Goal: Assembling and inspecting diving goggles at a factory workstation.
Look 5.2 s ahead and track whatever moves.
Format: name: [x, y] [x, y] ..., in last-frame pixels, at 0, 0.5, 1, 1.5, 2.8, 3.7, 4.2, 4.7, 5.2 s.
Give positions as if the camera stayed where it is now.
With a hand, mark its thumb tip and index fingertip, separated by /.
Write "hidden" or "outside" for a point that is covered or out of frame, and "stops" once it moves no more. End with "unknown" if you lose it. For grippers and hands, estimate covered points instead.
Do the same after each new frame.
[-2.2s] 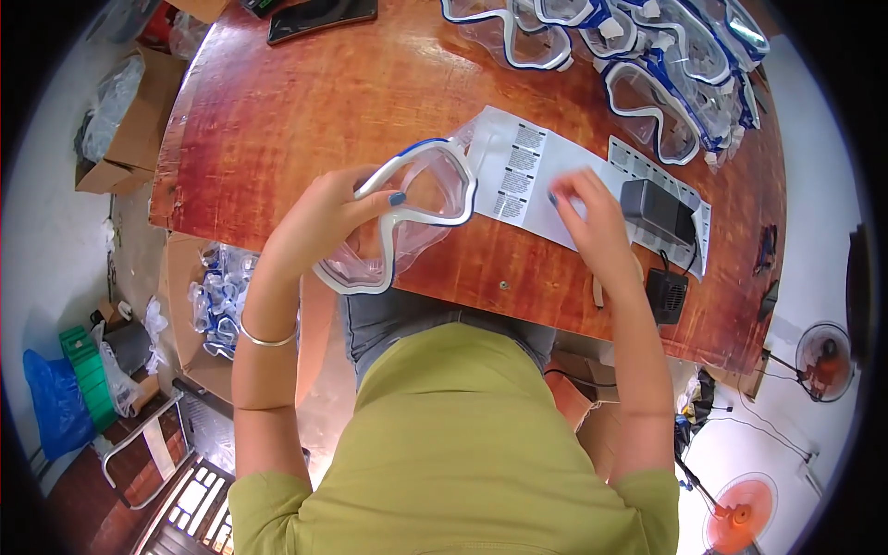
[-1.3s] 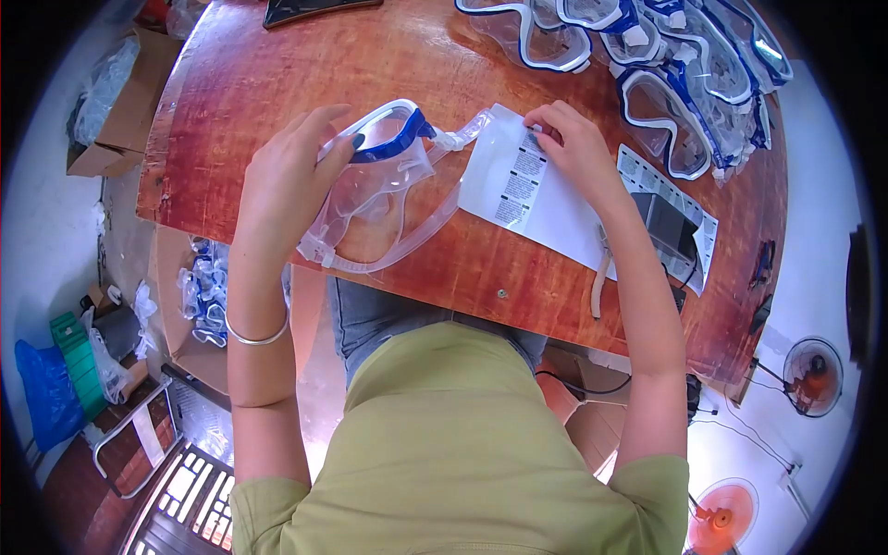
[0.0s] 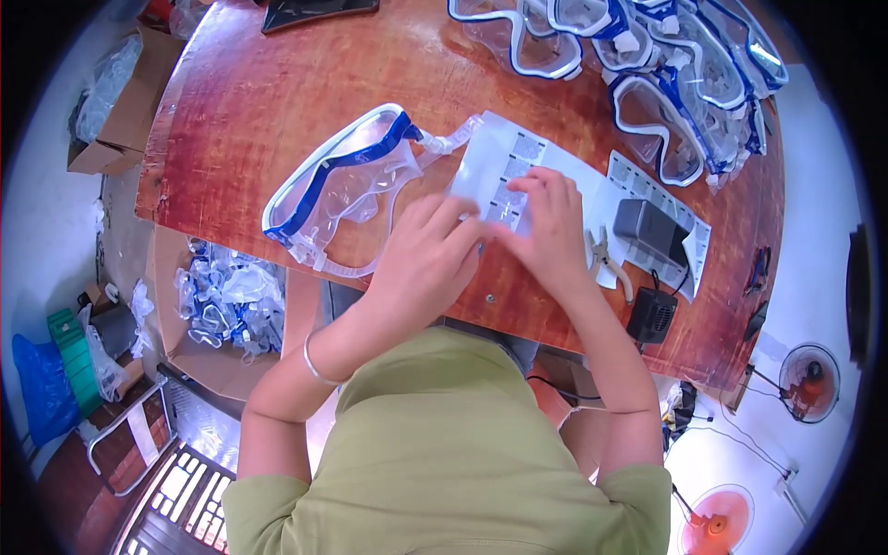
white label backing sheet: [524, 173] [524, 173] [551, 194] [538, 188] [536, 192] [520, 184] stops
clear printed warning sticker: [502, 219] [502, 219] [502, 219] [511, 229] [523, 224] [512, 218] [494, 219] [494, 223] [500, 238]
left hand: [468, 250]/[480, 231] [459, 251]/[471, 244] [493, 227]/[500, 235] [492, 237]/[491, 243] [492, 236]/[489, 253] [494, 218]/[511, 208] [485, 230]/[490, 206] [486, 234]/[494, 213] [481, 258]/[492, 219]
right hand: [509, 211]/[517, 190] [517, 244]/[515, 218] [527, 249]/[529, 237] [516, 242]/[520, 236] [539, 230]/[534, 227] [524, 240]/[525, 231] [550, 221]/[529, 193] [547, 222]/[526, 206] [540, 230]/[523, 215]

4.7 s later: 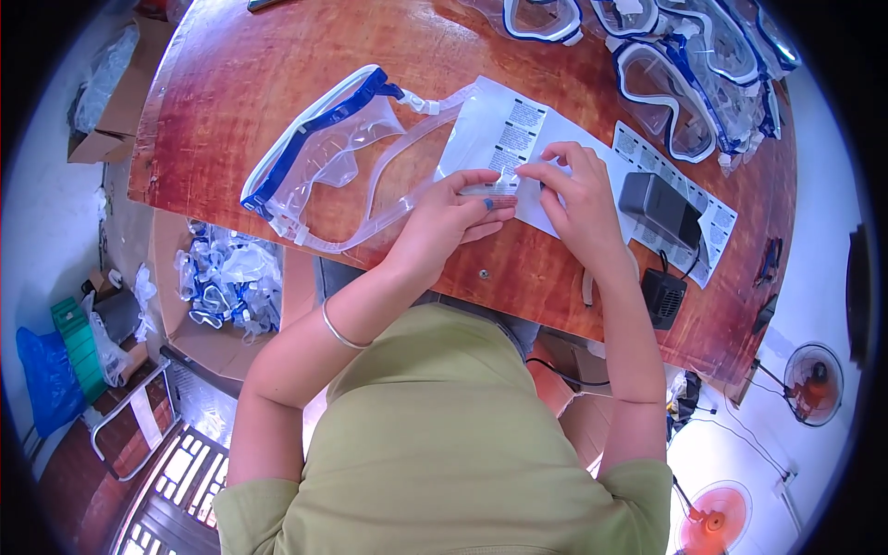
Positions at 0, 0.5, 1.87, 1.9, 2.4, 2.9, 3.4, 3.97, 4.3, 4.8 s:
blue and white diving mask: [320, 147] [320, 147] [359, 158] [361, 160] [352, 175] stops
clear printed warning sticker: [497, 194] [502, 208] [390, 194] [397, 193] [424, 176] [404, 202] [415, 189] [419, 184] [417, 184] [412, 185]
left hand: [486, 203]/[495, 182] [479, 227]/[492, 186] [355, 176]/[355, 111] [356, 178]/[357, 107] [356, 200]/[379, 160] [357, 202]/[366, 179] [354, 204]/[367, 182] [354, 203]/[367, 181] [361, 212]/[364, 189] [381, 248]/[395, 210]
right hand: [552, 193]/[529, 175] [544, 200]/[526, 183] [408, 205]/[406, 196] [414, 194]/[412, 187] [448, 177]/[446, 170] [429, 212]/[427, 204] [441, 190]/[442, 185] [444, 185]/[442, 176] stops

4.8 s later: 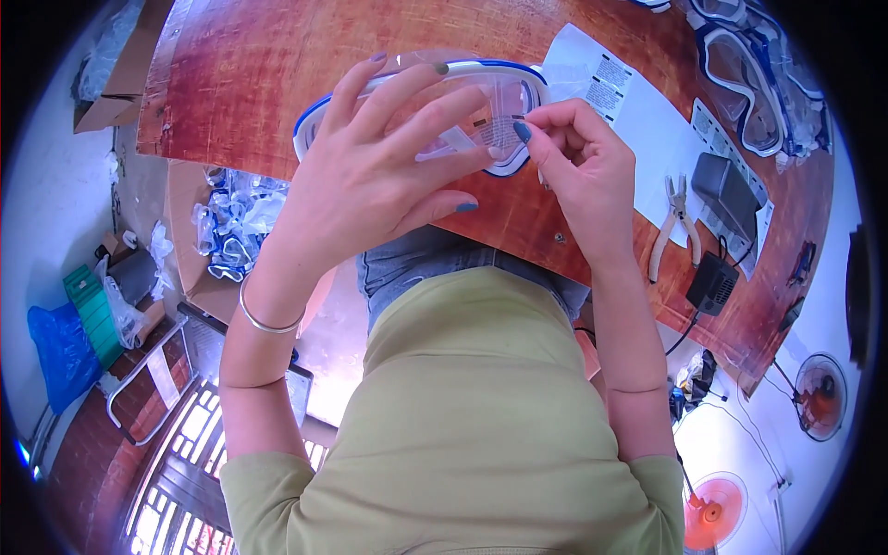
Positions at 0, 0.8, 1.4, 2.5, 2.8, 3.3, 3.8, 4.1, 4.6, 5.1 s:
blue and white diving mask: [425, 114] [427, 111] [422, 108] [415, 99] [408, 98] [409, 98] [408, 100] [410, 103] [417, 106] [410, 111]
clear printed warning sticker: [497, 133] [492, 120] [493, 116] [495, 97] [482, 101] [478, 106] [484, 102] [490, 102] [495, 106] [499, 107]
left hand: [460, 202]/[478, 160] [451, 191]/[469, 156] [437, 176]/[485, 139] [461, 179]/[515, 125] [446, 185]/[494, 129] [412, 165]/[454, 120] [419, 158]/[472, 99] [421, 181]/[478, 140] [448, 190]/[502, 143] [447, 180]/[513, 137]
right hand: [527, 135]/[526, 129] [502, 127]/[535, 88] [525, 99]/[534, 87] [550, 105]/[523, 74] [530, 110]/[514, 74] [531, 110]/[514, 74] [506, 85]/[519, 75] [515, 70]/[524, 74] [548, 86]/[529, 80] [537, 96]/[521, 85]

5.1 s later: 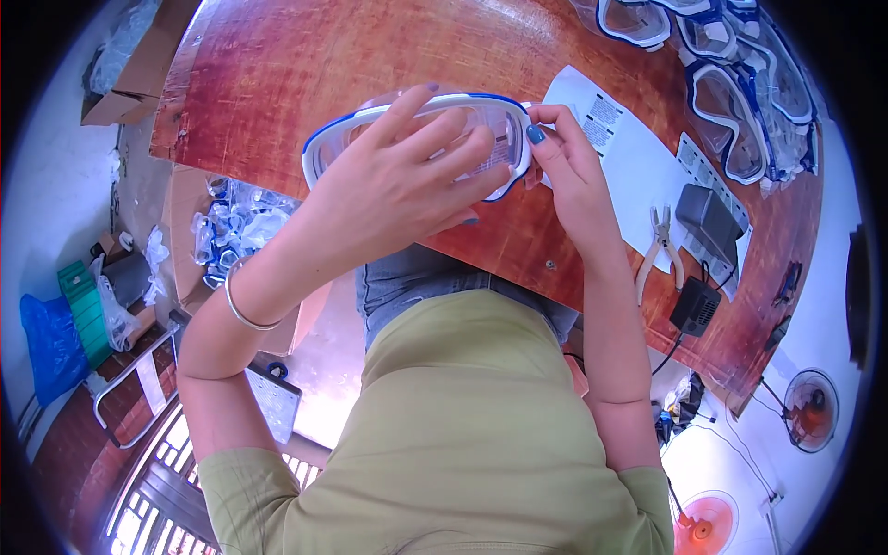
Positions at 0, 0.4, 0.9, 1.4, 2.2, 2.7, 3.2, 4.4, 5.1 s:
blue and white diving mask: [419, 144] [417, 145] [413, 149] [422, 150] [449, 104] [544, 139] [551, 153] [510, 248] [535, 276]
clear printed warning sticker: [499, 144] [500, 145] [481, 157] [488, 150] [588, 119] [713, 195] [701, 194] hidden hidden
left hand: [449, 209]/[511, 173] [450, 183]/[508, 166] [425, 233]/[456, 193] [412, 193]/[452, 156] [406, 204]/[291, 45] [477, 312]/[300, 23] [545, 387]/[344, 44] [517, 331]/[429, 124] [495, 366]/[467, 114]
right hand: [535, 135]/[521, 124] [531, 138]/[518, 127] [526, 137]/[514, 127] [537, 144]/[527, 130] [625, 69]/[603, 81] [758, 129]/[704, 123] [723, 135]/[683, 109] [614, 218]/[625, 208] [608, 291]/[607, 292]

